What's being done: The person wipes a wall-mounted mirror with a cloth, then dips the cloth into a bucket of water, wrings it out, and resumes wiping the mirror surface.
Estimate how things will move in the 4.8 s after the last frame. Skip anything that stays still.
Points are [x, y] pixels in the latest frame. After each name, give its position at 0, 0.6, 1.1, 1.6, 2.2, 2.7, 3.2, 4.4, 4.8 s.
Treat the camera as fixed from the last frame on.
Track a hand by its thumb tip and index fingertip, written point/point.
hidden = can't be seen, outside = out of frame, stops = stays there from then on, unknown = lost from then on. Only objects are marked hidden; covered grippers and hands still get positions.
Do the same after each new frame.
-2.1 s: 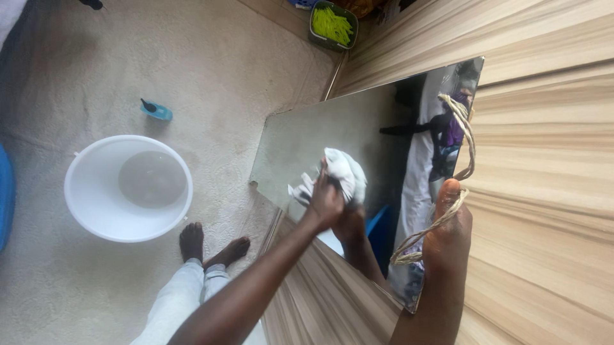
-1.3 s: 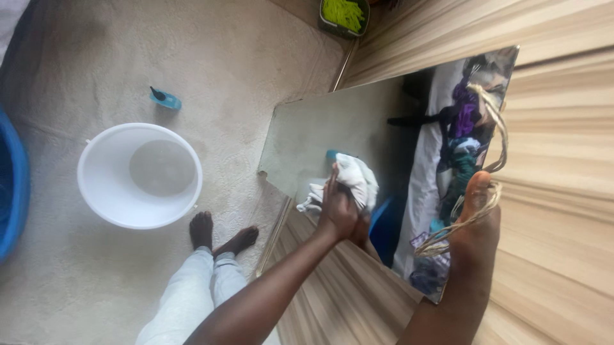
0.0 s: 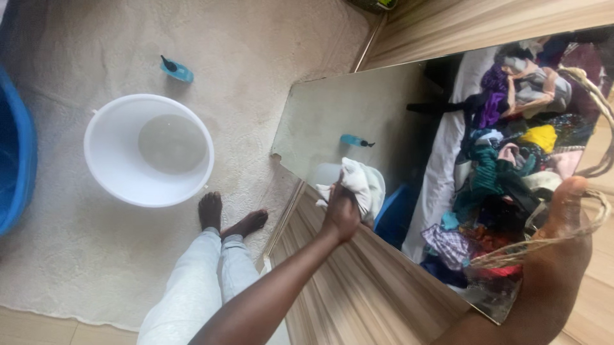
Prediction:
white cleaning cloth: [355, 184] [378, 168] [400, 117] [382, 152] [403, 157] [440, 143] [479, 150] [448, 129] [399, 153]
rectangular mirror with rope hanger: [432, 158] [434, 154] [443, 167] [427, 165] [457, 170] [450, 191] stops
left hand: [360, 192]/[354, 171] [377, 185]/[390, 172] [402, 129]/[397, 110] [392, 157]/[387, 135] [416, 161]/[411, 143] [443, 162]/[444, 139] [487, 176]/[473, 142] [380, 214]/[363, 184] [369, 221]/[356, 189]
right hand: [578, 173]/[533, 186] [557, 187]/[525, 195] [554, 193]/[538, 192] [567, 201]/[577, 189] outside [473, 236]/[464, 222] [392, 234]/[385, 235] [400, 144]/[426, 122] [369, 175]/[384, 163]

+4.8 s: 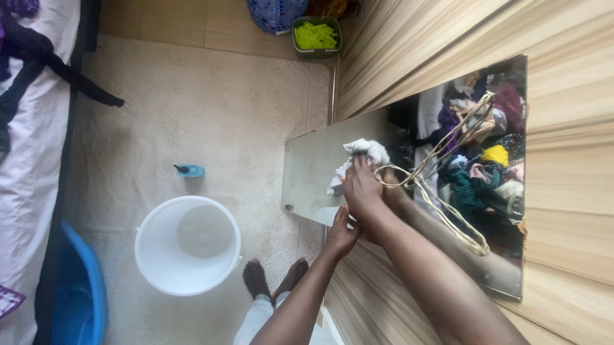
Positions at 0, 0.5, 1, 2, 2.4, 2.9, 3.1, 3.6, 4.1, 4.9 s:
white cleaning cloth: [363, 158] [348, 178] [404, 114] [375, 205] [395, 115] [376, 168] [391, 120] [368, 120] [351, 188] [385, 223]
left hand: [364, 224]/[345, 202] [373, 245]/[350, 205] [368, 240]/[344, 205] [362, 237]/[351, 210] [367, 237]/[345, 205] [363, 243]/[345, 211] [363, 241]/[345, 211] [364, 240]/[348, 211] [361, 233]/[349, 215] [351, 243]/[351, 235]
right hand: [345, 186]/[355, 171] [342, 193]/[346, 179] [385, 137]/[389, 119] [365, 224]/[369, 208] [384, 136]/[386, 124] [364, 193]/[370, 175] [376, 151]/[382, 127] [358, 142]/[362, 125] [340, 211]/[344, 200] [360, 246]/[365, 233]

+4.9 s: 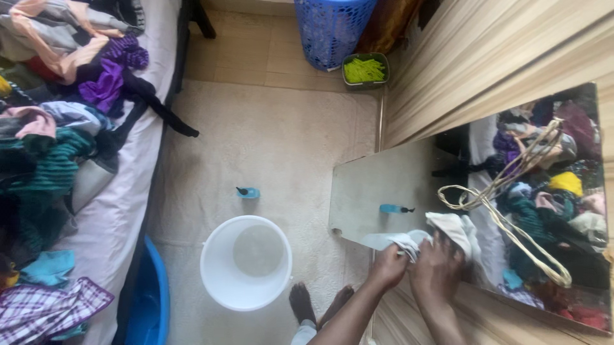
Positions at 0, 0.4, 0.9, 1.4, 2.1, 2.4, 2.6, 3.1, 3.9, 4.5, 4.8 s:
white cleaning cloth: [443, 233] [436, 232] [440, 217] [438, 200] [419, 166] [457, 136] [459, 126] [427, 170] [417, 192] [389, 196] [396, 209]
left hand: [407, 254]/[406, 247] [402, 234]/[395, 229] [412, 226]/[416, 223] [405, 223]/[411, 217] [359, 223]/[364, 213] [343, 220]/[349, 211] [343, 220]/[348, 212] [344, 223]/[349, 215] stops
right hand: [418, 255]/[423, 243] [416, 255]/[418, 244] [414, 239]/[422, 215] [411, 222]/[421, 198] [401, 187]/[400, 179] [428, 160]/[428, 152] [429, 142]/[434, 134] [413, 189]/[411, 183] [404, 207]/[401, 202] [377, 215]/[378, 209] [386, 226]/[385, 218]

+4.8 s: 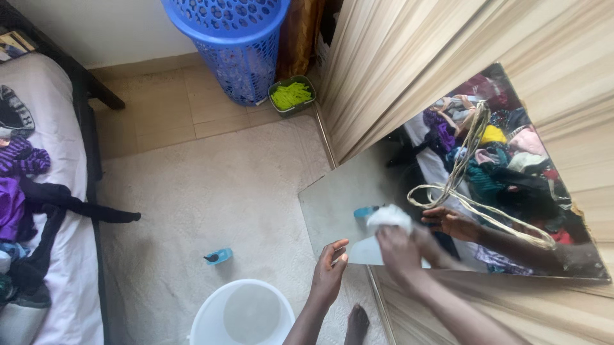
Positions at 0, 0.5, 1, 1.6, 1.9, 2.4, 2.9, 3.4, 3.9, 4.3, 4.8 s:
white cleaning cloth: [388, 219] [378, 144] [357, 193] [432, 174] [420, 190] [397, 217] [388, 235] [286, 291] [281, 314] [286, 329] outside
left hand: [345, 256]/[346, 242] [341, 262]/[341, 247] [332, 270]/[331, 256] [319, 275]/[319, 259] [306, 283]/[309, 269] [323, 304]/[324, 287] outside/[329, 335] outside [259, 328]/[257, 325] outside/[279, 343] outside/[282, 344]
right hand: [384, 241]/[380, 232] [366, 167]/[363, 155] [351, 214]/[352, 211] [412, 195]/[410, 184] [403, 212]/[401, 197] [387, 239]/[382, 223] [381, 257]/[378, 250] [296, 292]/[288, 280] [294, 300]/[284, 294] [294, 308]/[281, 312] [272, 338]/[256, 344]

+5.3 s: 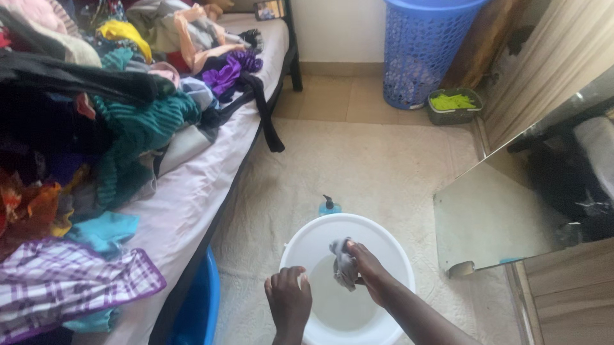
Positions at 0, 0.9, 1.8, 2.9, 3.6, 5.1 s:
white cleaning cloth: [344, 264] [327, 281] [347, 271] [334, 284] [340, 290] [335, 284]
left hand: [307, 280]/[305, 274] [311, 290]/[308, 288] [309, 289]/[308, 286] [321, 283]/[332, 286] [331, 268]/[343, 273] [327, 267]/[338, 269]
right hand: [352, 242]/[342, 247] [333, 305]/[326, 295] [350, 305]/[347, 276] [331, 279]/[332, 280] [337, 261]/[331, 274] [331, 253]/[329, 263]

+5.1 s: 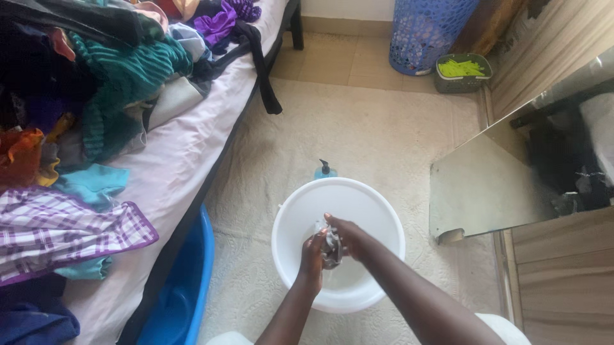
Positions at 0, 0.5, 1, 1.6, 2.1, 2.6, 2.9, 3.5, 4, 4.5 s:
white cleaning cloth: [329, 246] [336, 234] [317, 255] [334, 243] [320, 248] [333, 254] [330, 237] [312, 254] [330, 240] [339, 241]
left hand: [322, 230]/[333, 232] [324, 241]/[331, 245] [314, 242]/[334, 241] [330, 232]/[329, 238] [313, 236]/[323, 238] [323, 234]/[337, 244] [316, 232]/[328, 236] [311, 236]/[328, 238] [313, 233]/[306, 228] [333, 257]/[331, 255]
right hand: [327, 216]/[324, 227] [330, 228]/[329, 220] [319, 239]/[319, 250] [329, 219]/[339, 212] [317, 245]/[323, 242] [328, 260]/[335, 249] [328, 234]/[333, 222] [309, 237]/[316, 245] [343, 231]/[351, 226] [360, 265]/[354, 251]

